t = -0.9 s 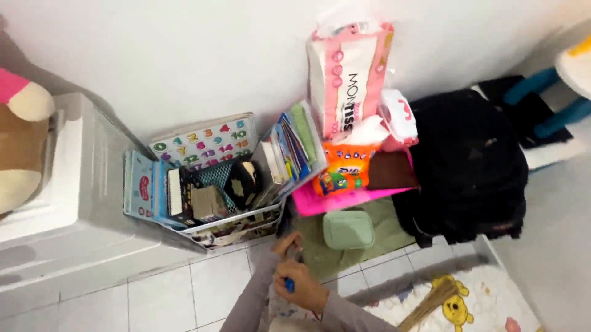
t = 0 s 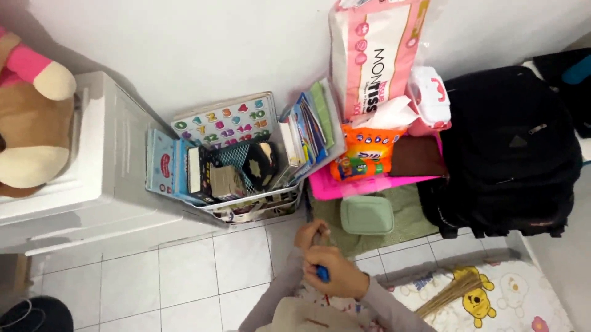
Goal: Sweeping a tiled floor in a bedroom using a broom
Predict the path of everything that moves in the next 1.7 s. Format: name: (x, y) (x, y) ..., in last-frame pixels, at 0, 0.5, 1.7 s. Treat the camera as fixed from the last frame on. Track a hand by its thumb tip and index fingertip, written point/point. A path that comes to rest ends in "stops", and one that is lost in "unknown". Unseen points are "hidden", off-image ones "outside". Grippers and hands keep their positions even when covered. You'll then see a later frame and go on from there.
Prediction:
broom with blue-tipped handle: (315, 242) (321, 247) (343, 258)
left hand: (329, 231)/(327, 228) (332, 244)/(333, 236) (342, 240)/(346, 239)
right hand: (308, 269)/(322, 272) (317, 283)/(330, 286) (350, 296)/(361, 292)

